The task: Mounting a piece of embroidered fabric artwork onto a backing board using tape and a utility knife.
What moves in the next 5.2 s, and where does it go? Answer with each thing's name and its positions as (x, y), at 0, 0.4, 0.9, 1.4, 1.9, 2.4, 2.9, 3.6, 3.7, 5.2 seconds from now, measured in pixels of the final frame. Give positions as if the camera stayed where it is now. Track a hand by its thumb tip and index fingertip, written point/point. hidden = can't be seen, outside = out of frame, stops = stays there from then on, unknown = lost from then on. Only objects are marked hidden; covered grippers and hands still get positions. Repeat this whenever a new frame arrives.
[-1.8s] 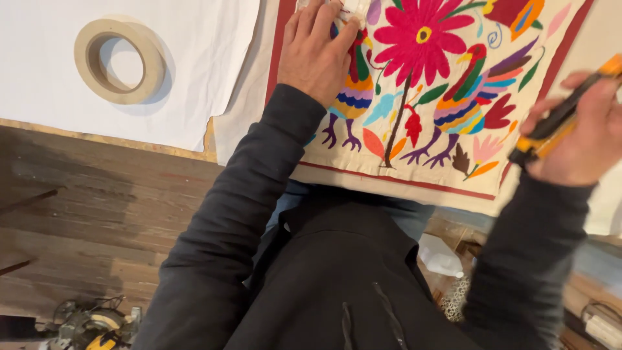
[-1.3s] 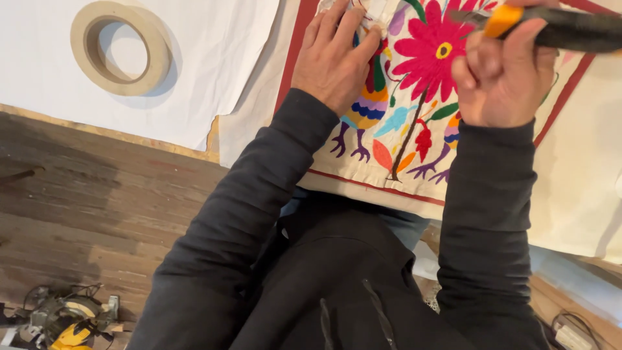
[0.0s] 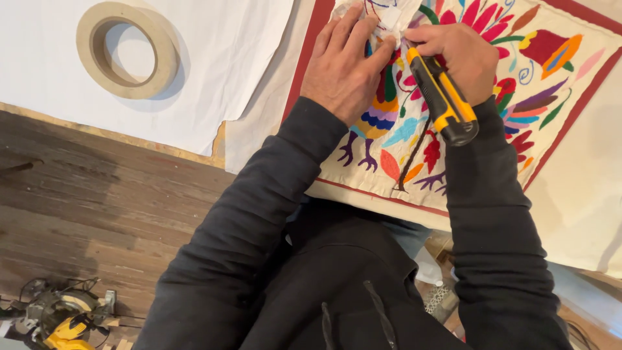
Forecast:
right hand: (417, 49)/(428, 47) (401, 49)/(416, 46) (403, 44)/(417, 45) (403, 47)/(415, 46) (404, 47)/(417, 46) (405, 47)/(417, 44) (406, 47)/(418, 45) (404, 51)/(420, 46) (402, 54)/(419, 47) (407, 52)/(423, 52)

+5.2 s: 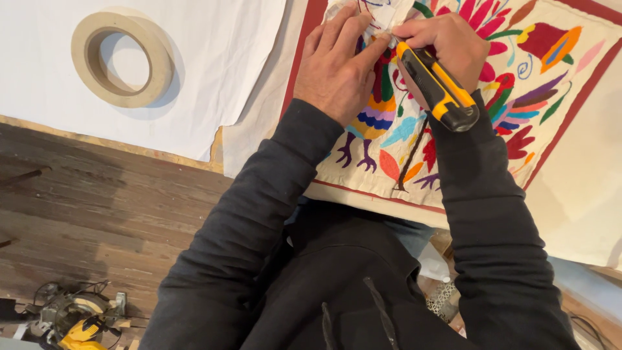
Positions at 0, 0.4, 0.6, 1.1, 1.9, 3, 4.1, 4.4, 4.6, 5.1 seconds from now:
black and yellow utility knife: (435, 85) (436, 84) (435, 85) (436, 83) (430, 84) (431, 82) (427, 79) (437, 69) (443, 59) (453, 55)
right hand: (400, 47)/(415, 46) (399, 47)/(414, 40) (397, 46)/(414, 42) (399, 46)/(415, 44) (394, 46)/(410, 40) (394, 45)/(408, 39) (393, 38)/(411, 32) (388, 36)/(413, 31) (395, 23)/(420, 18) (401, 35)/(425, 35)

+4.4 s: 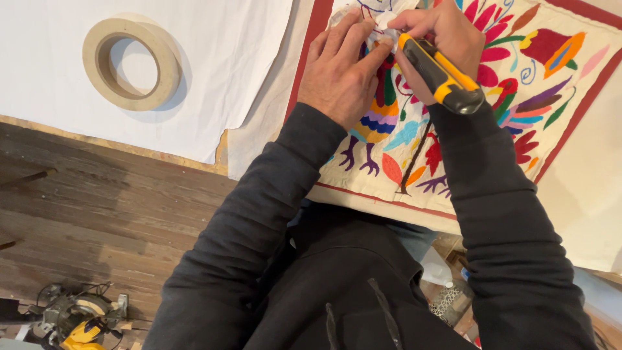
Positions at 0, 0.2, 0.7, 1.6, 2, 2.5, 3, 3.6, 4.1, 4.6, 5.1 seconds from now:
black and yellow utility knife: (439, 72) (445, 63) (454, 58) (434, 84) (437, 83) (440, 82) (435, 79) (437, 90) stops
right hand: (391, 39)/(416, 35) (398, 27)/(422, 23) (404, 39)/(427, 38) (400, 49)/(415, 49) (402, 49)/(416, 49) (398, 48)/(414, 45) (396, 46)/(410, 44) (401, 47)/(418, 47) (401, 52)/(417, 53) (404, 48)/(421, 50) (399, 49)/(416, 48)

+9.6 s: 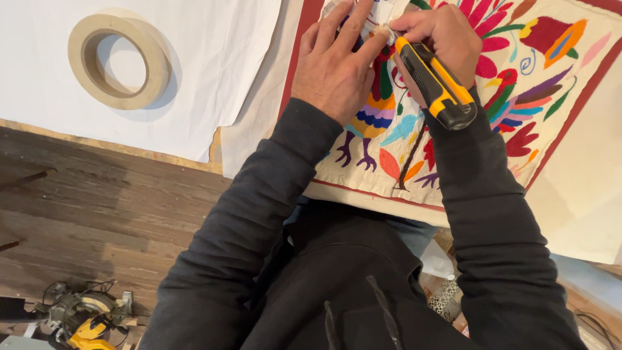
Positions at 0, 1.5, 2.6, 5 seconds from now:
black and yellow utility knife: (434, 82) (467, 10) outside outside
right hand: (397, 38)/(414, 40) (419, 25)/(417, 20) (463, 44)/(457, 38) (394, 17)/(397, 1)

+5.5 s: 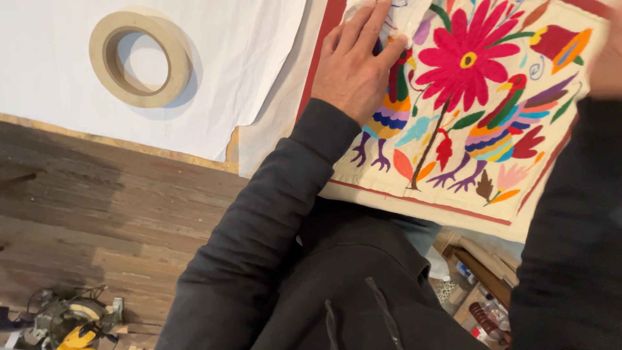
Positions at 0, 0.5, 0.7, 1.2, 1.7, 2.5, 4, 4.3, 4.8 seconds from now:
colorful embroidered fabric: (459, 87) (457, 90) (457, 94) (461, 96) (460, 93) (458, 93) (459, 112) stops
left hand: (385, 62)/(399, 39) (383, 55)/(397, 28) (378, 46)/(390, 18) (386, 38)/(402, 12) (359, 7)/outside (410, 7)/outside (378, 74)/(376, 15) (285, 121)/(260, 82) (291, 131)/(266, 98)
right hand: (557, 45)/(555, 34) (617, 166)/(621, 141) (486, 107)/(475, 93) (434, 73)/(427, 63) (433, 73)/(431, 64) (431, 72)/(428, 63) (571, 155)/(590, 140) (570, 156)/(575, 157) (561, 172)/(569, 161)

